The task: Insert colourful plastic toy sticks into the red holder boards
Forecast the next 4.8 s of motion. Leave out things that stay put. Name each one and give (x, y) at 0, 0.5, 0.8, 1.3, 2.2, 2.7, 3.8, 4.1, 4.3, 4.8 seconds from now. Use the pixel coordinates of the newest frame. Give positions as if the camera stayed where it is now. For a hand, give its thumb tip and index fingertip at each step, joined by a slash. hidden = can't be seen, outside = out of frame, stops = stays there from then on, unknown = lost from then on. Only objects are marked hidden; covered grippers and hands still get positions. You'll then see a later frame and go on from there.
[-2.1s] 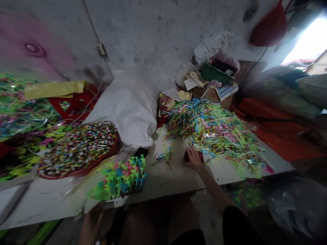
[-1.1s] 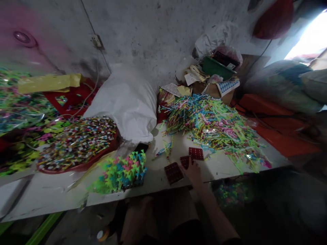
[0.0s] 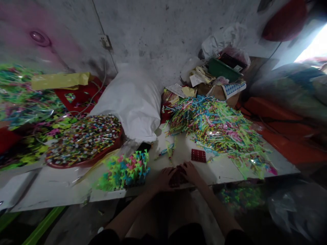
red holder board: (174, 180) (174, 179) (172, 178) (173, 178) (174, 179) (169, 178) stops
green toy stick: hidden hidden hidden hidden hidden hidden (209, 152) (202, 164) (197, 167) (191, 161)
left hand: (174, 192)/(176, 169) (175, 193)/(178, 170) (174, 192)/(174, 169) (175, 192)/(175, 170) (179, 188)/(175, 170) (183, 190)/(182, 174) (180, 191)/(179, 173) stops
right hand: (182, 172)/(180, 165) (182, 172)/(179, 166) (182, 172)/(183, 165) (182, 173)/(183, 165) (183, 190)/(183, 170) (187, 189)/(184, 170) (208, 155)/(205, 159) (198, 162)/(196, 164) (193, 165)/(192, 167) (187, 167)/(187, 167)

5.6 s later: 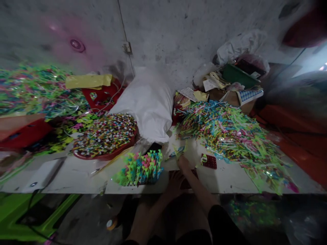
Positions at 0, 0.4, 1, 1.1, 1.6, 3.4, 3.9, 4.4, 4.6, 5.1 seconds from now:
green toy stick: (177, 152) (193, 159) (206, 171) (208, 173) (207, 164) hidden hidden hidden hidden hidden
green toy stick: hidden hidden hidden hidden hidden (200, 159) (215, 185) (213, 181) (205, 169) hidden
right hand: (178, 160)/(178, 159) (187, 171)/(187, 173) unknown

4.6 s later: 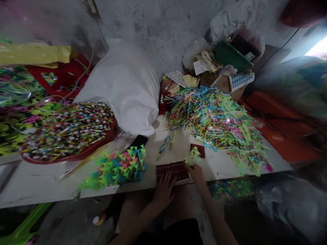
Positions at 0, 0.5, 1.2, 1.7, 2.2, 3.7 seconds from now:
blue toy stick: (164, 145) (165, 145) (207, 173) (198, 166) (195, 162) hidden
yellow-green toy stick: (173, 140) (173, 140) (173, 140) (174, 137) (179, 145) (194, 165)
left hand: (173, 194)/(177, 178) (163, 156)/(163, 155) (176, 163)/(174, 156) (171, 147)/(170, 146) (176, 161)/(174, 160) (174, 193)/(179, 176)
right hand: (187, 165)/(188, 167) (189, 168)/(189, 169) (193, 173)/(191, 174) (188, 169)/(189, 171) (191, 173)/(190, 172) (189, 173)/(188, 177)

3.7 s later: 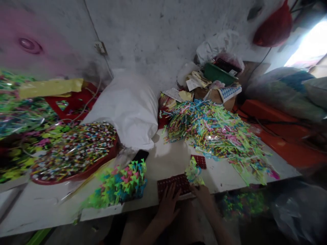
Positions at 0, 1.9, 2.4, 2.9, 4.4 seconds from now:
bunch of colourful toy sticks: hidden hidden (180, 138) (176, 148) (174, 155)

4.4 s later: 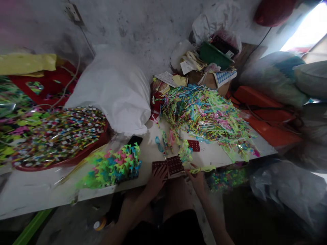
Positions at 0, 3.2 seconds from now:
right hand: (187, 170)/(188, 167) (182, 165)/(181, 164)

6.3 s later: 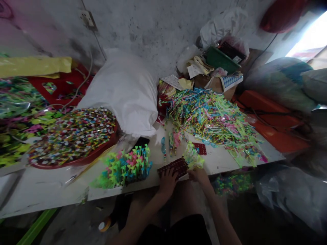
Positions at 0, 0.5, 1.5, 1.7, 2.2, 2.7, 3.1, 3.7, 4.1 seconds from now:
bunch of colourful toy sticks: (174, 141) (174, 141) (174, 141) (174, 141) (174, 141) (174, 141) (174, 141) (174, 136) (170, 150)
blue toy stick: (163, 146) (165, 146) (183, 181) (195, 179) (195, 178) (192, 165) stops
left hand: (177, 179)/(177, 174) (165, 157)/(163, 157) (176, 186)/(177, 183) (180, 180)/(180, 175) (186, 176)/(184, 174) (184, 175)/(184, 173) (177, 162)/(177, 159) (174, 144)/(172, 144) (168, 168)/(165, 163)

